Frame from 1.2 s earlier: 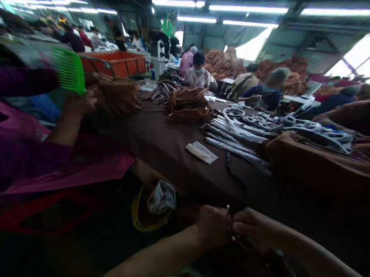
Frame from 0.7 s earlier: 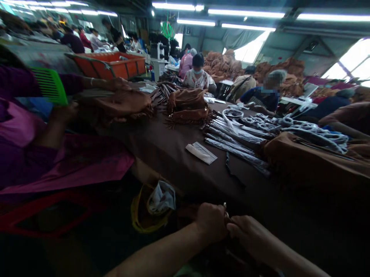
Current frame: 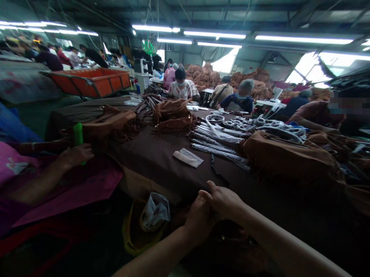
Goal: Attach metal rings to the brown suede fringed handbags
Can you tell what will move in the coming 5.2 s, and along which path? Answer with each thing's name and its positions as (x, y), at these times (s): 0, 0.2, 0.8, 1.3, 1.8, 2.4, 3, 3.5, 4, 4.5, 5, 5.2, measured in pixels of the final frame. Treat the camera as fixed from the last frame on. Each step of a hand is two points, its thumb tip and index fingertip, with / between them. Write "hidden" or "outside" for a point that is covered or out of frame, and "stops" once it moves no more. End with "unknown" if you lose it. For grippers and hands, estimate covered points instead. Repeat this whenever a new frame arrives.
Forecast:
brown suede fringed handbag: (225, 248) (226, 249) (229, 244) (242, 249) (253, 254) (242, 248) (243, 246) (242, 245) stops
plastic-wrapped bag strap: (244, 219) (243, 217) (230, 192) (244, 186) (231, 178) (210, 180) (210, 186) (209, 187) (207, 183) stops
left hand: (225, 214)/(221, 200) (217, 205)/(215, 197) (204, 184)/(200, 182) (272, 195)/(262, 192) (295, 197)/(285, 187) (283, 220)/(259, 205) (280, 221)/(269, 218) (274, 219)/(267, 219) (273, 212)/(262, 211) (266, 212)/(258, 212) (277, 217)/(261, 214) (273, 216)/(260, 211)
right hand: (200, 201)/(202, 189) (210, 186)/(208, 188) (262, 210)/(262, 212) (287, 209)/(278, 192) (303, 196)/(290, 208) (269, 222)/(257, 208) (266, 222)/(258, 210) (261, 223)/(257, 205) (265, 221)/(256, 214) (258, 222)/(254, 214) (260, 220)/(251, 211) (263, 218)/(253, 211)

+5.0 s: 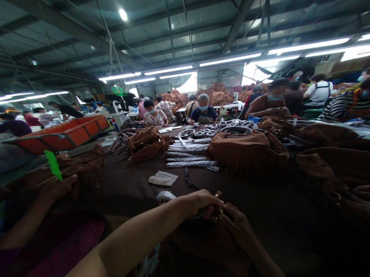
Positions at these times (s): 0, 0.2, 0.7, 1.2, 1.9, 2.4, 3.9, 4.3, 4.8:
brown suede fringed handbag: (205, 248) (205, 246) (205, 245) (202, 243) (200, 245) (201, 243) (196, 244) (196, 246) (194, 248)
plastic-wrapped bag strap: (168, 197) (168, 197) (170, 200) (165, 194) (171, 192) (168, 189) (164, 191) (164, 189) (161, 192)
left hand: (228, 206)/(218, 209) (225, 207)/(216, 206) (224, 204)/(218, 207) (220, 196)/(214, 202) (209, 208)/(208, 209) (208, 203)/(208, 200) (207, 217)/(200, 215) (203, 225)/(200, 221) unknown
right hand: (219, 214)/(215, 210) (220, 212)/(216, 209) (218, 210)/(214, 206) (218, 214)/(214, 211) (215, 216)/(212, 214) (219, 215)/(216, 211) (206, 231)/(207, 226) (205, 240)/(203, 227) (206, 241)/(205, 227)

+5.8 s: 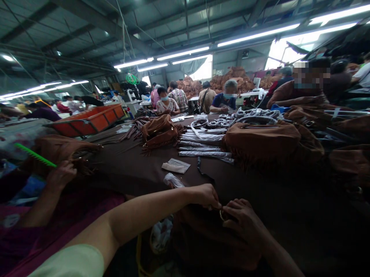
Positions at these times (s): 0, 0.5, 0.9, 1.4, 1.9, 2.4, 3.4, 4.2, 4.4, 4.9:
left hand: (223, 210)/(218, 210) (225, 208)/(218, 212) (232, 200)/(222, 208) (234, 205)/(225, 208) (230, 198)/(223, 207) (230, 197)/(223, 205) (227, 199)/(222, 208) (225, 212)/(218, 213) (231, 210)/(221, 209) (220, 216)/(214, 212)
right hand: (222, 223)/(221, 216) (223, 222)/(224, 218) (227, 215)/(226, 214) (228, 215)/(225, 206) (228, 213)/(226, 208) (228, 214)/(226, 210) (226, 214)/(225, 209) (225, 219)/(223, 212) (227, 217)/(223, 209) (222, 218)/(224, 219)

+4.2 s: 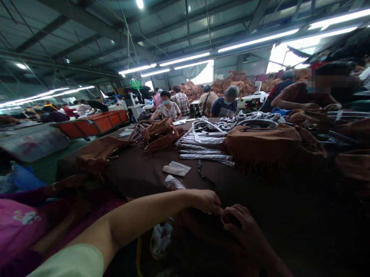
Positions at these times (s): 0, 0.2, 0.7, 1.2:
left hand: (224, 215)/(217, 216) (231, 214)/(220, 213) (220, 220)/(214, 215) (228, 227)/(221, 223)
right hand: (225, 223)/(223, 216) (227, 221)/(223, 213) (222, 222)/(224, 223) (227, 222)/(226, 221)

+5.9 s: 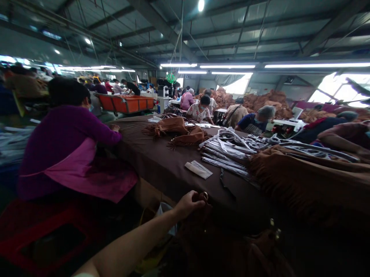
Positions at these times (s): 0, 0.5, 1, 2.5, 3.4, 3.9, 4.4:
brown suede fringed handbag: (223, 250) (225, 252) (228, 256) (230, 249) (234, 250) (236, 249) (231, 245)
left hand: (206, 203)/(202, 197) (211, 215)/(206, 210) (216, 212)/(218, 203) (227, 232)/(233, 225) (255, 253)/(262, 239) (320, 273)/(319, 272) (315, 276)/(311, 275)

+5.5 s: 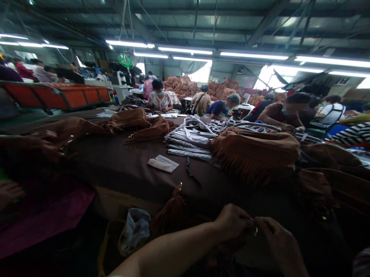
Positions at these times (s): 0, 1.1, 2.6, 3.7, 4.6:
brown suede fringed handbag: (199, 239) (201, 238) (199, 236) (196, 231) (175, 228)
left hand: (254, 224)/(253, 222) (255, 225)/(251, 224) (245, 224)/(243, 222) (179, 194)/(177, 178) (179, 206)/(176, 186)
right hand: (257, 220)/(257, 223) (251, 217)/(251, 224) (247, 210)/(247, 217) (231, 211)/(229, 207) (178, 198)/(176, 189)

